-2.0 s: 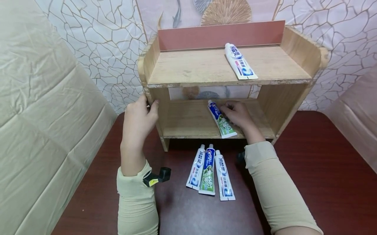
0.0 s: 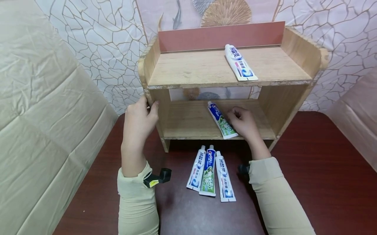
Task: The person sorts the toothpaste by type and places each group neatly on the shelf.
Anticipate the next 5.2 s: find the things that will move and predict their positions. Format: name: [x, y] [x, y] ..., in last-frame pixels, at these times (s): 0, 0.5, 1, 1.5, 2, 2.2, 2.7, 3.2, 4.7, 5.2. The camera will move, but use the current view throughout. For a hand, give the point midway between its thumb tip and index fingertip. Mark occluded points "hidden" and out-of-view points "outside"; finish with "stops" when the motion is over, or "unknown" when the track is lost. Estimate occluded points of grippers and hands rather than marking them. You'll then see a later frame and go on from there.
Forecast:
white toothpaste tube with blue lettering: [225, 177] [225, 177] [225, 177] [225, 177] [225, 177] [225, 177] [225, 177] [225, 177] [232, 173] [232, 161]
right hand: [233, 115] [233, 116] [237, 117] [237, 119] [236, 119] [237, 120] [236, 121] [237, 122] [233, 174] [228, 162]

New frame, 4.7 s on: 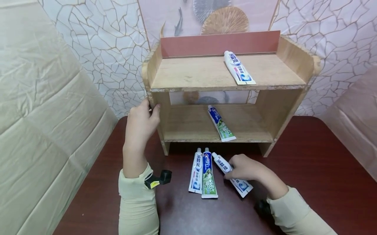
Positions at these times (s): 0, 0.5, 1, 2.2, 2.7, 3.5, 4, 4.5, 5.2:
white toothpaste tube with blue lettering: [232, 174] [231, 162] [229, 149] [223, 129] [221, 124] [217, 110] [207, 77] [197, 63] [192, 63]
right hand: [232, 175] [228, 163] [226, 151] [220, 131] [217, 126] [213, 112] [203, 81] [193, 66] [192, 65]

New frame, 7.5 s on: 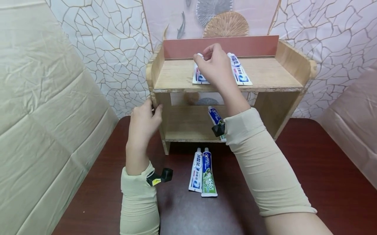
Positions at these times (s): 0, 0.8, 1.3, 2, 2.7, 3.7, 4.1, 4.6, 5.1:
right hand: [203, 55] [203, 56] [202, 57] [202, 57] [202, 59] [219, 116] [223, 121] [222, 124] [222, 128]

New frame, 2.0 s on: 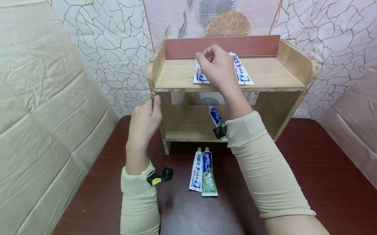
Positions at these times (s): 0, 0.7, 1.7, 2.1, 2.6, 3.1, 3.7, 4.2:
right hand: [204, 56] [204, 58] [220, 116] [225, 120] [224, 124] [223, 128] [220, 132] [215, 138]

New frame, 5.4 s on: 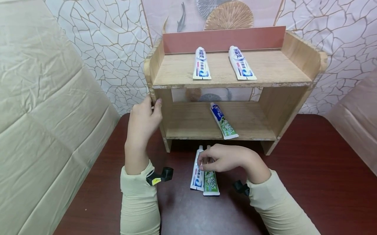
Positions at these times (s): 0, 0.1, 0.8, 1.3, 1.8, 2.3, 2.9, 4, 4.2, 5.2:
blue and green Crest toothpaste tube: [210, 171] [210, 171] [210, 171] [210, 171] [210, 171] [210, 171] [210, 171] [217, 170] [218, 170] [214, 167]
right hand: [204, 167] [203, 168] [202, 168] [203, 168] [203, 168] [203, 166] [215, 171] [216, 166] [217, 166] [213, 163]

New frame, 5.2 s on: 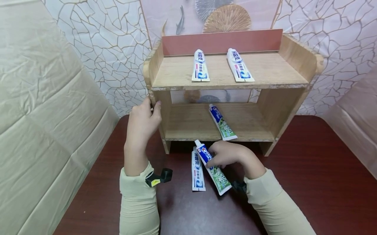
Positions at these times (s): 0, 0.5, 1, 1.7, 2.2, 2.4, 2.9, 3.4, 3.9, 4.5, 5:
blue and green Crest toothpaste tube: [213, 168] [209, 157] [203, 146] [202, 135] [201, 133] [200, 132] [198, 128] stops
right hand: [212, 164] [209, 153] [203, 143] [203, 133] [202, 130] [202, 129] [202, 126] [206, 133] [209, 143] [206, 161] [199, 169]

